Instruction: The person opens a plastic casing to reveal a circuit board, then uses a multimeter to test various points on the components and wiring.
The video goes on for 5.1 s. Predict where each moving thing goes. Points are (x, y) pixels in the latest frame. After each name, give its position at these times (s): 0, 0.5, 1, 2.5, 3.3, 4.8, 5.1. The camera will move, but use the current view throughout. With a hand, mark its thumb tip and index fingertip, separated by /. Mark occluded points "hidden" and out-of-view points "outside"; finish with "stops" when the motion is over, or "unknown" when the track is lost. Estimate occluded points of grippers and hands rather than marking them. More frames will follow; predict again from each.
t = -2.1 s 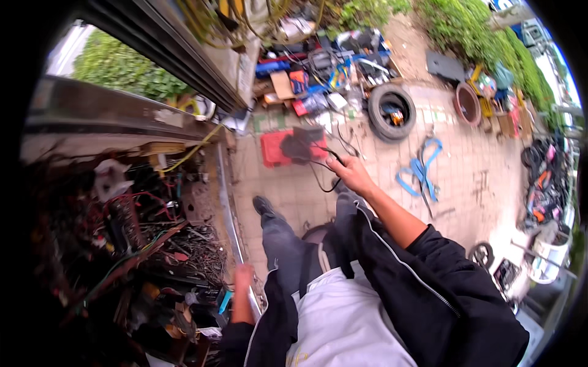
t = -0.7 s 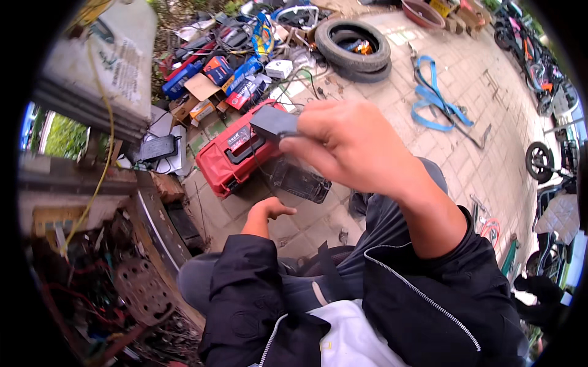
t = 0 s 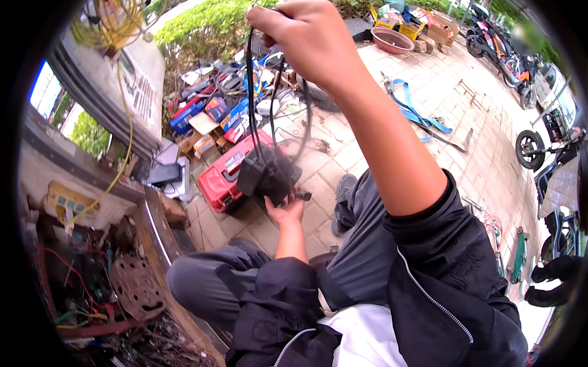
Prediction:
ribbed black battery charger: (276, 178) (225, 132) (208, 149) (237, 155) (241, 164) (241, 174) (241, 174)
smooth dark gray battery charger: (252, 172) (292, 163) (287, 210) stops
left hand: (264, 197)/(278, 188) (203, 150)/(210, 146) (201, 167)/(201, 164) (207, 192)/(198, 181) (214, 183)/(211, 186) (219, 181)/(217, 186) (216, 178)/(215, 182)
right hand: (251, 20)/(268, 40) (288, 108)/(296, 115) (319, 185)/(296, 175) (252, 190)/(245, 174) (251, 193)/(250, 178) (254, 193)/(254, 177) (255, 189)/(253, 173)

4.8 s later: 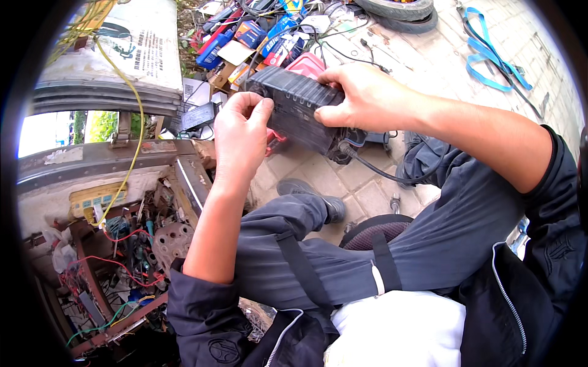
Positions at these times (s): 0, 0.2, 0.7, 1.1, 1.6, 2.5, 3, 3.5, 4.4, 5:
ribbed black battery charger: (296, 112) (297, 109) (314, 103) (251, 82) (277, 105) (246, 138) stops
smooth dark gray battery charger: (371, 139) (371, 139) (371, 139) (371, 139) (371, 139) (379, 134) (361, 136) (238, 44) (296, 82) (281, 56)
left hand: (268, 100)/(265, 106) (261, 97)/(261, 102) (258, 87)/(252, 86) (216, 86)/(215, 89) (234, 116)/(235, 119) (361, 144)/(355, 131) (308, 128)/(318, 110) (245, 92)/(315, 95) (253, 109)/(275, 80) (253, 117)/(267, 75)
right hand: (325, 117)/(323, 90) (325, 111)/(321, 83) (313, 93)/(309, 63) (288, 51)/(296, 13) (350, 59)/(345, 32) (330, 65)/(333, 40) (344, 32)/(344, 7) (326, 17)/(294, 30) (316, 32)/(315, 23) (326, 8)/(327, 11)

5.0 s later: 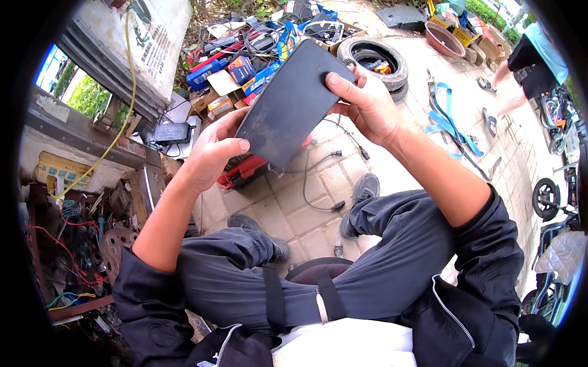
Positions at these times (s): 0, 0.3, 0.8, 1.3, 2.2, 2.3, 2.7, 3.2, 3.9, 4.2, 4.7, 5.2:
ribbed black battery charger: (231, 160) (231, 160) (231, 160) (231, 160) (231, 160) (231, 160) (226, 121) (227, 123) (233, 118) (237, 121) (236, 119) (255, 117)
smooth dark gray battery charger: (294, 104) (288, 104) (280, 106) (279, 104) (425, 8) (433, 5) (341, 108) (345, 132) (339, 139) stops
left hand: (247, 143)/(260, 113) (242, 140)/(256, 109) (231, 136)/(251, 107) (227, 132)/(247, 104) (214, 154)/(200, 135) (217, 163)/(203, 141) (228, 158)/(213, 144) (225, 154)/(217, 155) (220, 148)/(218, 150) (212, 154)/(218, 152) (221, 153)/(220, 146) (231, 169)/(224, 141)

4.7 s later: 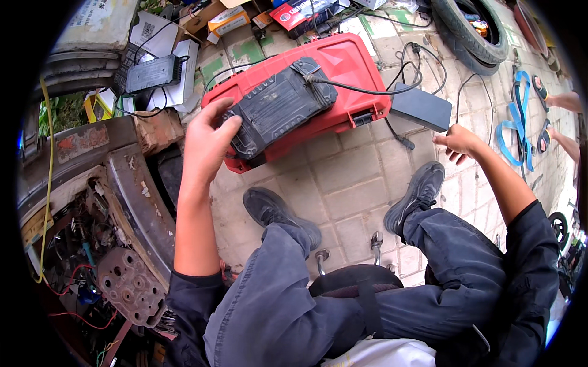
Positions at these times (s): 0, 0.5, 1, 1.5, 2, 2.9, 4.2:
ribbed black battery charger: (279, 107) (358, 155) (360, 201) (388, 199) (391, 226) outside outside
left hand: (235, 119)/(232, 100) (253, 143)/(239, 94) (218, 130)/(227, 112) (231, 143)/(236, 133) (240, 142)/(241, 133) (308, 192)/(296, 186) (317, 269)/(309, 269)
right hand: (434, 139)/(443, 144) (475, 134)/(475, 128) (419, 243)/(413, 242) (422, 234)/(415, 233) (422, 236)/(416, 238) (364, 285)/(365, 235) (303, 212)/(309, 186)

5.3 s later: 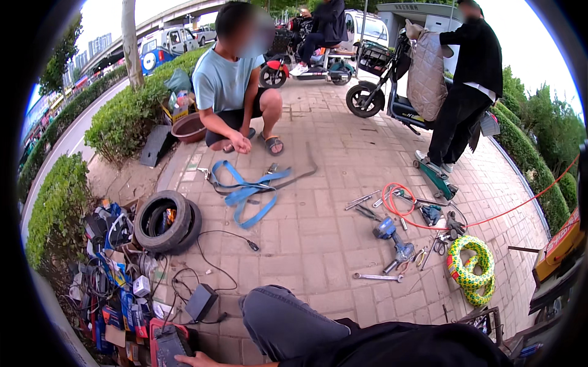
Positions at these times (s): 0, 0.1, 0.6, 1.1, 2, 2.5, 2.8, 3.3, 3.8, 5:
ribbed black battery charger: (172, 347) (168, 345) (154, 360) (171, 332) (172, 350) outside outside outside outside outside
right hand: (178, 356)/(185, 359) (173, 358)/(175, 358) (162, 361)/(153, 364) (172, 340)/(166, 341) (169, 356)/(181, 358) (181, 355)/(187, 353) outside outside outside (163, 346)/(168, 346)

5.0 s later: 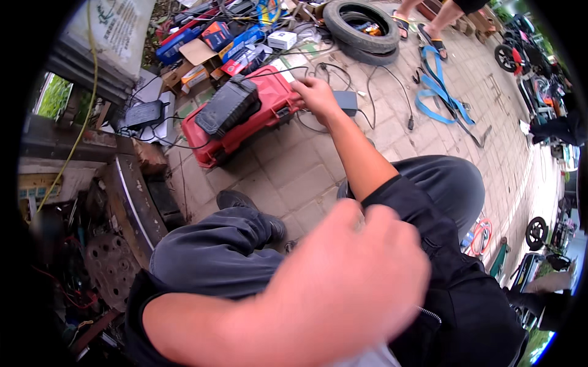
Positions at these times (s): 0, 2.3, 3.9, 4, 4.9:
left hand: (378, 273)/(382, 258) (249, 123)/(228, 94) (251, 121)/(233, 99) (253, 119)/(236, 98) (230, 125)/(205, 98)
right hand: (291, 82)/(289, 87) (241, 104)/(243, 107) (237, 109)/(244, 117) (243, 111)/(250, 117) (239, 114)/(238, 116)

